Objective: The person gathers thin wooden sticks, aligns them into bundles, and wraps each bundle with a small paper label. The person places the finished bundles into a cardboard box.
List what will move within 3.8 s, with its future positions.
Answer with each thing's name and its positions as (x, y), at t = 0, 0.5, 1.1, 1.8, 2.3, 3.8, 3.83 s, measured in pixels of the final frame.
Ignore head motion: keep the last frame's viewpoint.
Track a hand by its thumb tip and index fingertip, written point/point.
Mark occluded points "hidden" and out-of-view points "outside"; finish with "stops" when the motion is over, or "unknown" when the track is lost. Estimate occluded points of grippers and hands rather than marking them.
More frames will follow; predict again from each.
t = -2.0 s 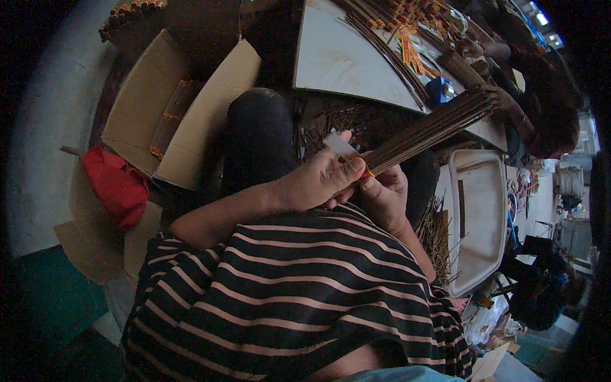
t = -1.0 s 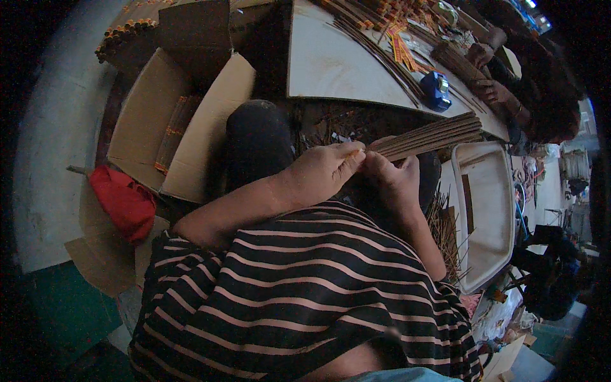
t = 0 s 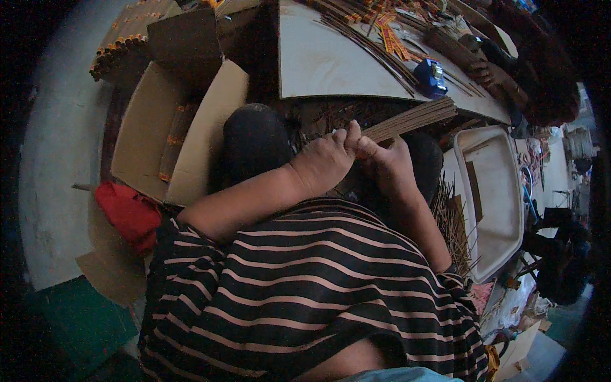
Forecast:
bundle of thin wooden sticks: (368, 138) (363, 136) (364, 138) (397, 82) (392, 65) (429, 56) (430, 56)
red and yellow paper label: (357, 148) (357, 142) (358, 143) (354, 126) (383, 76) (432, 54) (432, 54)
left hand: (343, 152)/(352, 123) (341, 159)/(349, 122) (358, 147)/(360, 157) (359, 128)/(364, 125) (387, 76)/(389, 87) (436, 54)/(434, 63) (437, 54)/(434, 63)
right hand: (359, 141)/(360, 141) (357, 149)/(361, 130) (361, 155)/(363, 132) (386, 59)/(386, 74) (447, 75)/(445, 79) (435, 107)/(431, 111) (433, 108)/(430, 113)

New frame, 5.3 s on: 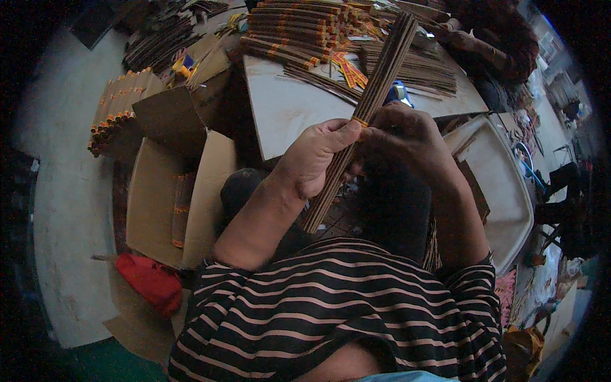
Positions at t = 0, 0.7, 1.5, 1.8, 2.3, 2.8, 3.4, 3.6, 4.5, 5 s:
bundle of thin wooden sticks: (360, 122) (361, 128) (360, 128) (364, 132) (373, 137) (371, 138) (356, 129) (339, 111) (283, 75) (297, 125)
red and yellow paper label: (359, 124) (358, 138) (357, 140) (360, 139) (366, 149) (364, 149) (353, 140) (338, 122) hidden hidden
left hand: (355, 120)/(369, 129) (344, 127)/(366, 136) (345, 131)/(366, 139) (352, 137)/(366, 144) (350, 135)/(376, 154) (351, 133)/(373, 153) (332, 123)/(365, 134) (323, 114)/(348, 122) (296, 38)/(287, 48) (267, 35)/(268, 55)
right hand: (368, 134)/(371, 134) (360, 145)/(366, 122) (370, 147)/(356, 133) (362, 143)/(350, 128) (370, 150)/(358, 131) (375, 150)/(360, 132) (364, 134)/(348, 118) (353, 132)/(350, 102) (278, 105)/(282, 81) (278, 135)/(293, 134)

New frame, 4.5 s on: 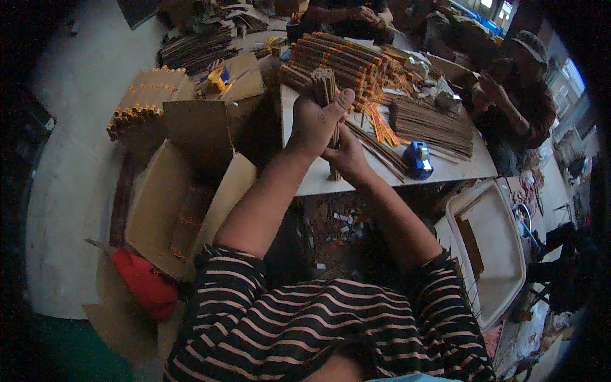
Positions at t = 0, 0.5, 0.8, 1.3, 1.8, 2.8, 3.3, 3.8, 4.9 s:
bundle of thin wooden sticks: (329, 122) (339, 176) (339, 196) (340, 197) (335, 205) (344, 192) (353, 130) (336, 128) (321, 271)
left hand: (354, 94)/(343, 99) (336, 87)/(330, 106) (319, 91)/(324, 95) (339, 134)/(332, 100) (321, 111)/(315, 103) (355, 156)/(331, 130) (396, 105)/(382, 96) (364, 99)/(358, 99) (385, 243)/(381, 237)
right hand: (315, 148)/(322, 125) (317, 181)/(328, 181) (319, 203)/(326, 206) (319, 210)/(328, 208) (316, 208)/(325, 202) (320, 202)/(322, 181) (328, 143)/(331, 128) (318, 132)/(322, 116) (385, 209)/(384, 209)

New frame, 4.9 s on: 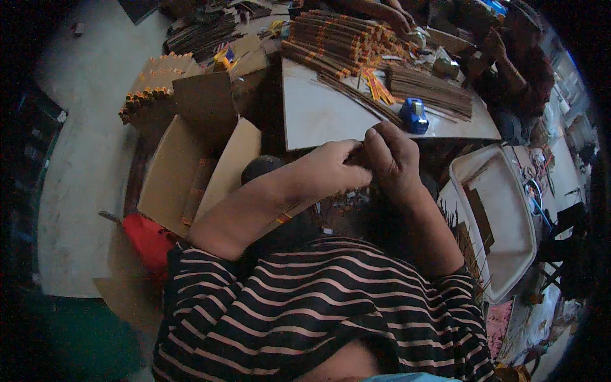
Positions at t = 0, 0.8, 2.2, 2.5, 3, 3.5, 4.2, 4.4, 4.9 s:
bundle of thin wooden sticks: (310, 199) (309, 226) (314, 176) (312, 181) (314, 209) stops
red and yellow paper label: hidden hidden (362, 76) (364, 103) (341, 174) stops
left hand: (370, 168)/(369, 167) (337, 180)/(343, 201) (326, 157)/(331, 174) (327, 160)/(331, 178) (334, 180)/(344, 187) (337, 180)/(346, 186) (329, 173)/(345, 193) (334, 175)/(346, 195) (335, 176)/(343, 198)
right hand: (367, 135)/(368, 138) (347, 185)/(343, 175) (366, 82)/(369, 88) (368, 106)/(369, 112) (348, 177)/(352, 182) (346, 180)/(355, 184) (346, 182)/(353, 188) stops

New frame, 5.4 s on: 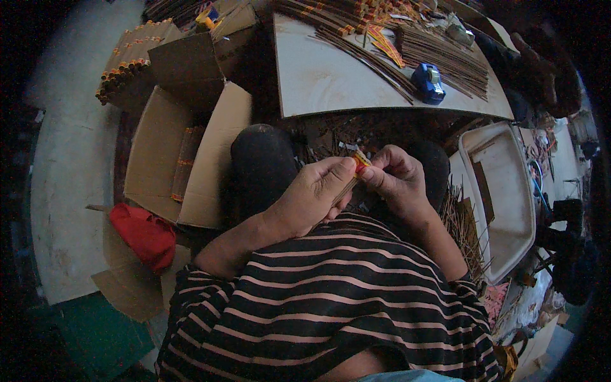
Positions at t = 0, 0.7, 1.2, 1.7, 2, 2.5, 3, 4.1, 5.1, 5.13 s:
bundle of thin wooden sticks: (329, 202) (342, 203) (352, 203) (355, 209) (353, 215) (352, 219) (353, 227) (348, 213) (340, 200) (343, 201)
red and yellow paper label: (361, 165) (373, 169) (380, 172) (384, 183) (386, 194) (385, 197) (388, 205) (382, 186) (357, 173) (359, 175)
left hand: (348, 160)/(356, 184) (366, 171)/(367, 178) (372, 179)/(366, 152) (377, 185)/(366, 165) (382, 195)/(375, 221) (384, 197)/(383, 216) (379, 196)/(383, 217) (374, 178)/(374, 198) (352, 164)/(356, 191) (354, 164)/(358, 194)
right hand: (363, 172)/(372, 177) (376, 177)/(382, 177) (381, 182)/(375, 176) (384, 193)/(378, 174) (393, 204)/(386, 185) (392, 201)/(388, 193) (398, 202)/(393, 198) (375, 204)/(381, 193) (366, 185)/(371, 175) (368, 183)/(371, 171)

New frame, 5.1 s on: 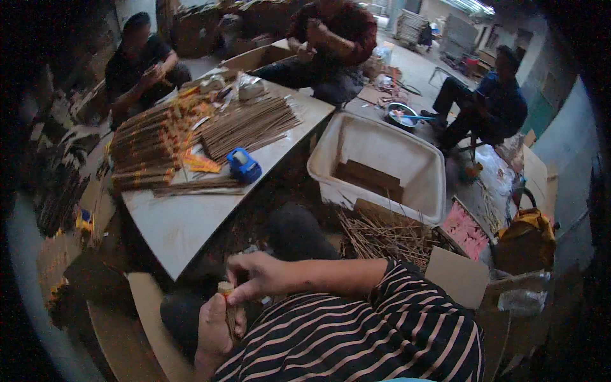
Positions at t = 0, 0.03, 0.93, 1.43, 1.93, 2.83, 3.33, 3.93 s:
bundle of thin wooden sticks: (230, 317) (231, 317) (239, 325) (237, 319) (236, 314) (238, 316) (243, 317) (241, 324)
red and yellow paper label: (225, 293) (226, 294) (241, 288) (242, 284) (241, 287) (242, 286) (244, 284) (250, 295)
left hand: (216, 291)/(237, 302) (217, 291)/(239, 304) (230, 287)/(250, 296) (237, 286)/(255, 293) (249, 297)/(255, 289) (245, 295)/(255, 291) (238, 289)/(255, 291) (234, 287)/(259, 294)
right hand: (233, 297)/(237, 285) (232, 296)/(234, 283) (247, 296)/(241, 282) (251, 296)/(244, 281) (248, 291)/(244, 278) (255, 290)/(244, 278) (248, 290)/(244, 279) (258, 303)/(249, 289)

